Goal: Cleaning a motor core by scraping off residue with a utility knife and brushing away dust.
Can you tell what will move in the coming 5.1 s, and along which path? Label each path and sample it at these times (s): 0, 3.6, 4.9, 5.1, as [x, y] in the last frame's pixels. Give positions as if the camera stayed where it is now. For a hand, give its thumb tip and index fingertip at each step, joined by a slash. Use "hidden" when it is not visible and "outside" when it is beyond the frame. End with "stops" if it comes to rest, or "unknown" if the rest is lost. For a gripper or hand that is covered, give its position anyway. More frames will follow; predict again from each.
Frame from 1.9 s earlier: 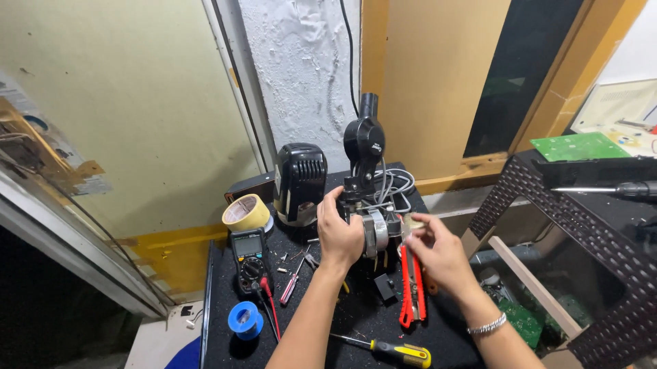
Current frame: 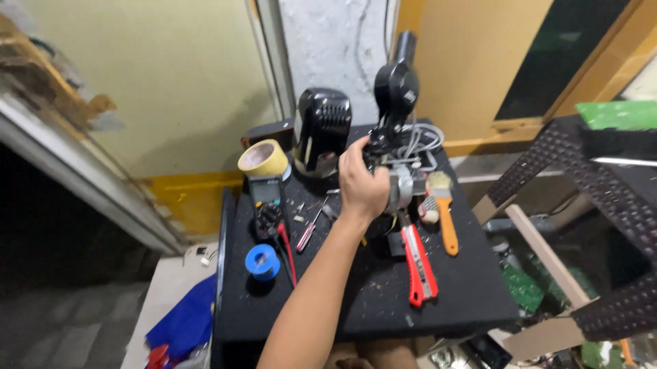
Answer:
silver fan motor with black mount: [398, 188] [377, 175] stops

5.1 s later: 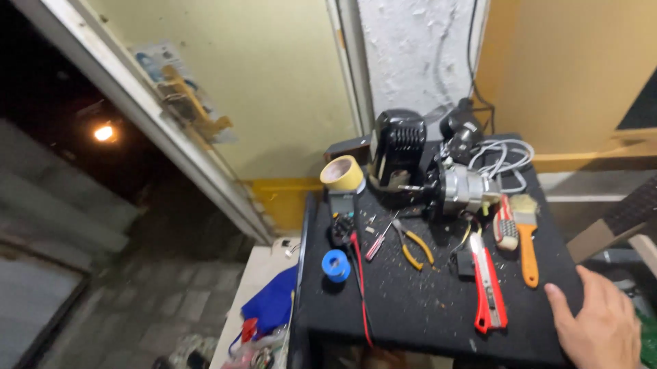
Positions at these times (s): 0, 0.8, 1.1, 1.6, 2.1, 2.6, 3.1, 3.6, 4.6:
large red utility knife: [487, 281] [487, 281] [487, 281] [477, 291] [482, 300] [512, 208] [487, 240] [488, 250] [482, 254]
right hand: [553, 293]/[581, 269] [502, 280]/[514, 254] [503, 278]/[513, 256] [470, 303]/[482, 279] [480, 309]/[483, 284] [515, 190]/[517, 187] [483, 213]/[496, 196] [483, 215]/[491, 210] [476, 215]/[480, 205]

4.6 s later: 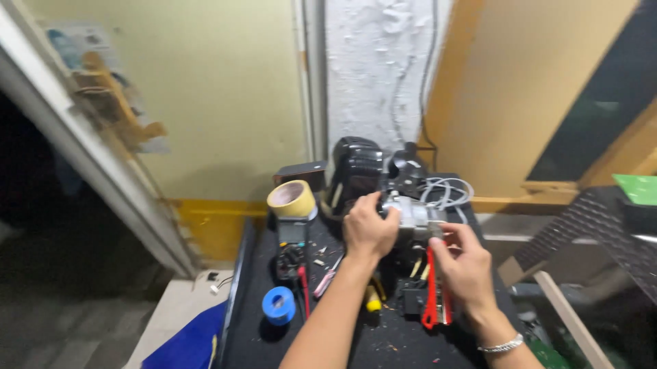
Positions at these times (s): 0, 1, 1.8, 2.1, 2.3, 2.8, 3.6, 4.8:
large red utility knife: [437, 281] [438, 279] [433, 293] [425, 295] [422, 295] [441, 289] [435, 296] [428, 293]
left hand: [392, 208]/[381, 193] [399, 216]/[386, 196] [404, 217]/[389, 201] stops

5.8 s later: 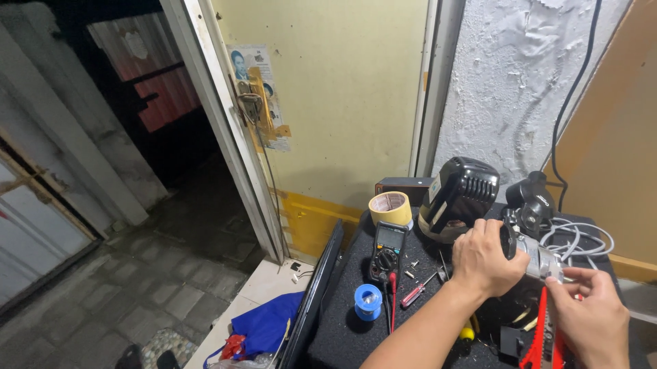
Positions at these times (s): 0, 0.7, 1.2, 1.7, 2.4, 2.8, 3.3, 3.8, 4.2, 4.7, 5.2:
large red utility knife: [545, 326] [545, 333] [544, 338] [547, 338] [546, 339] [543, 337] [540, 336] [540, 339] [536, 339] [543, 339] [552, 341]

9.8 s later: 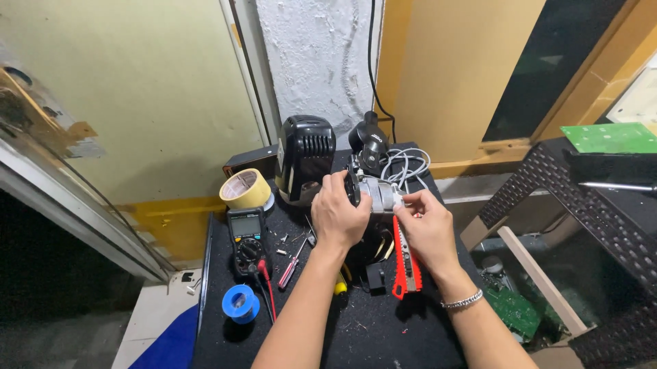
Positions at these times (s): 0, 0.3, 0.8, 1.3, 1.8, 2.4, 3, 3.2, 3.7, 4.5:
large red utility knife: [404, 253] [404, 254] [424, 230] [396, 276] [397, 281] [397, 281] [397, 281] [397, 281] [397, 281] [414, 294]
paintbrush with orange handle: [434, 207] [434, 207] [434, 207] [434, 207] [440, 233] [418, 239] [405, 253] [460, 220] [444, 240] [444, 240]
right hand: [395, 207]/[399, 200] [392, 209]/[397, 200] [437, 188]/[444, 179] [410, 240]/[413, 219] [448, 260]/[448, 234] [434, 245]/[424, 233] [424, 263]/[407, 244] [469, 244]/[466, 223] [417, 258]/[422, 240] [402, 287]/[405, 253]

